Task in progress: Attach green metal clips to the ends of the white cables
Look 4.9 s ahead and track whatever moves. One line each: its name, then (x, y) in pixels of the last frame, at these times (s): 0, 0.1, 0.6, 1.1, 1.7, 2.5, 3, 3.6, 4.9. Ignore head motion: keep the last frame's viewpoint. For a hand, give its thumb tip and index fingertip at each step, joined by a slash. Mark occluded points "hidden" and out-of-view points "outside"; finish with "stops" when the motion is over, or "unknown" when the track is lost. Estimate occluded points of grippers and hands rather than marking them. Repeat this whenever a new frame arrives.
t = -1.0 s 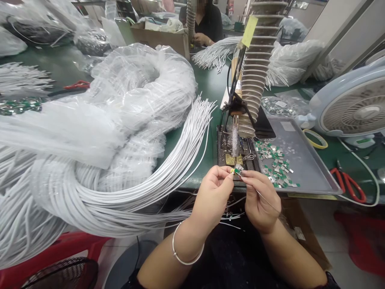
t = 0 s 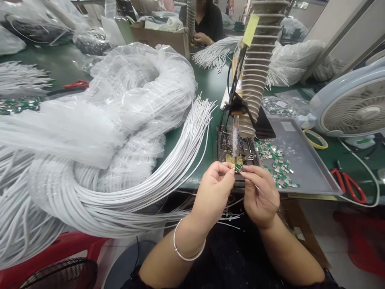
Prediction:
small green connector clip: (238, 168) (238, 168) (238, 169) (240, 174) (240, 174) (236, 167) (234, 164) (234, 164) (239, 210)
single white cable: (230, 170) (230, 170) (230, 171) (230, 179) (227, 185) (226, 179) (224, 176) (225, 176) (218, 212)
thin solder wire: (259, 189) (259, 189) (259, 191) (262, 188) (258, 194) (260, 184) (258, 182) (258, 182) (258, 218)
left hand: (235, 170)/(230, 176) (235, 170)/(230, 176) (235, 171)/(229, 178) (238, 178)/(235, 183) (239, 179)/(239, 184) (234, 173)/(233, 176) (233, 171)/(232, 174) (234, 170)/(232, 174) (209, 207)/(214, 203)
right hand: (248, 180)/(240, 175) (247, 180)/(240, 175) (248, 181)/(240, 176) (248, 179)/(241, 175) (248, 182)/(240, 172) (249, 180)/(243, 176) (246, 177)/(239, 173) (246, 177)/(239, 173) (246, 212)/(238, 209)

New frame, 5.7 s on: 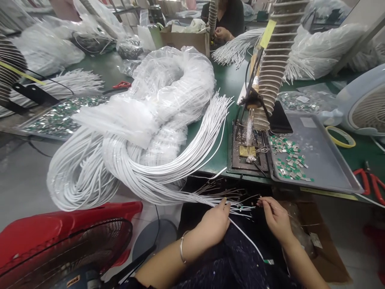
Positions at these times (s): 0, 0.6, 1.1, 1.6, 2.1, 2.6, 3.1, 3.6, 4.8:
thin solder wire: (269, 206) (323, 205) (334, 187) (333, 189) (332, 190) (337, 188) (297, 194) (256, 201) hidden
bunch of white cables: hidden hidden (204, 141) (204, 141) (206, 140) (205, 137) (206, 141) (215, 189) (222, 216)
left hand: (226, 219)/(231, 206) (217, 178)/(222, 172) (210, 145)/(209, 136) (204, 147)/(202, 135) (204, 144)/(205, 136) (207, 143)/(207, 141) (215, 150)/(214, 144) (214, 199)/(218, 185) (200, 228)/(207, 221)
right hand: (264, 203)/(259, 203) (316, 208)/(309, 205) (325, 184)/(324, 181) unknown

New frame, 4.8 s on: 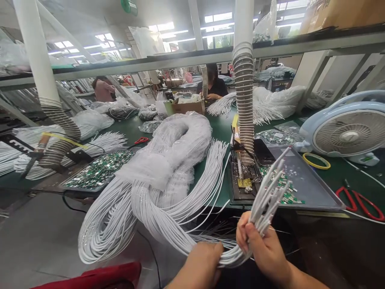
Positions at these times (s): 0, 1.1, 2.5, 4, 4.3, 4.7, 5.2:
bunch of white cables: (236, 254) (256, 240) (262, 243) (261, 243) (260, 241) stops
left hand: (216, 269)/(222, 261) (238, 244)/(240, 246) (280, 245)/(276, 252) (277, 243)/(274, 250) (274, 239)/(269, 245) (271, 234)/(265, 240) (273, 237)/(263, 242)
right hand: (247, 222)/(240, 232) (310, 234)/(299, 233) (290, 217)/(276, 210) (281, 208)/(279, 213) (283, 212)/(282, 218) (290, 225)/(282, 214) (280, 210)/(279, 216)

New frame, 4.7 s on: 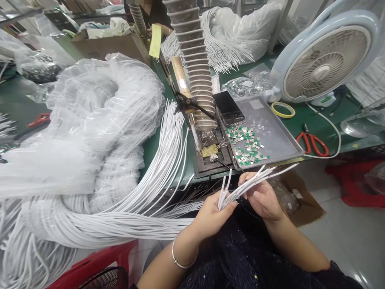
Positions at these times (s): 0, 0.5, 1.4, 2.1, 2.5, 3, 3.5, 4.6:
bunch of white cables: (229, 201) (228, 202) (232, 215) (230, 203) (218, 216) (212, 208) (205, 203) (213, 201)
left hand: (237, 202)/(231, 208) (238, 205)/(229, 210) (242, 225)/(235, 220) (222, 209)/(229, 213) unknown
right hand: (255, 194)/(248, 182) (246, 178)/(245, 183) (248, 184)/(248, 195) (252, 177)/(249, 190) (260, 174)/(258, 189) (275, 184)/(270, 193) (215, 206)/(213, 211) (219, 197)/(215, 196)

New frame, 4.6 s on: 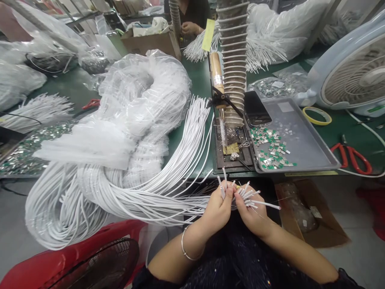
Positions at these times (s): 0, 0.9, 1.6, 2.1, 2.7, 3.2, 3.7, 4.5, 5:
thin solder wire: hidden hidden (278, 199) (279, 200) (281, 200) hidden hidden (251, 211) (254, 196)
bunch of white cables: (230, 197) (224, 199) (228, 198) (233, 198) (233, 201) (221, 195) (219, 193) (222, 205) (198, 190)
left hand: (233, 185)/(238, 192) (226, 181)/(227, 190) (229, 182)/(234, 188) (235, 189)/(238, 196) (246, 205)/(240, 206) (233, 189)/(235, 201) (234, 189)/(236, 189) (232, 199)/(235, 207) (211, 181)/(211, 188)
right hand: (237, 195)/(232, 193) (228, 199)/(225, 198) (235, 197)/(232, 199) (236, 194)/(232, 198) (247, 184)/(244, 190) (261, 179)/(256, 179) (240, 197)/(236, 200) (244, 211)/(231, 216) (303, 204)/(283, 203)

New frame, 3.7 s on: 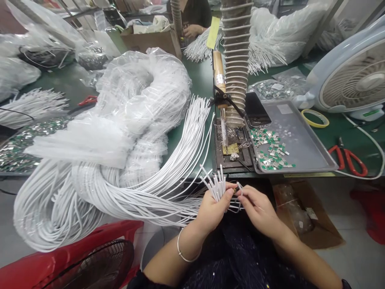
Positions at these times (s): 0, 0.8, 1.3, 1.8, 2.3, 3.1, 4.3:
thin solder wire: hidden (251, 212) (254, 196) (260, 202) (264, 188) (274, 155) (250, 185)
bunch of white cables: (219, 193) (222, 205) (197, 190) (212, 194) (202, 183) (209, 176) (210, 177)
small green connector clip: hidden hidden hidden hidden hidden (258, 141) (229, 169)
left hand: (234, 190)/(236, 189) (231, 199)/(234, 207) (210, 181)/(210, 189) (228, 186)/(226, 194) (216, 176)/(213, 178) (224, 169)/(225, 176) (227, 172)/(226, 178)
right hand: (240, 197)/(235, 200) (243, 212)/(230, 217) (302, 204)/(282, 204) (276, 205)/(265, 198) (257, 189)/(252, 193) (261, 143)/(258, 145) (235, 174)/(228, 172)

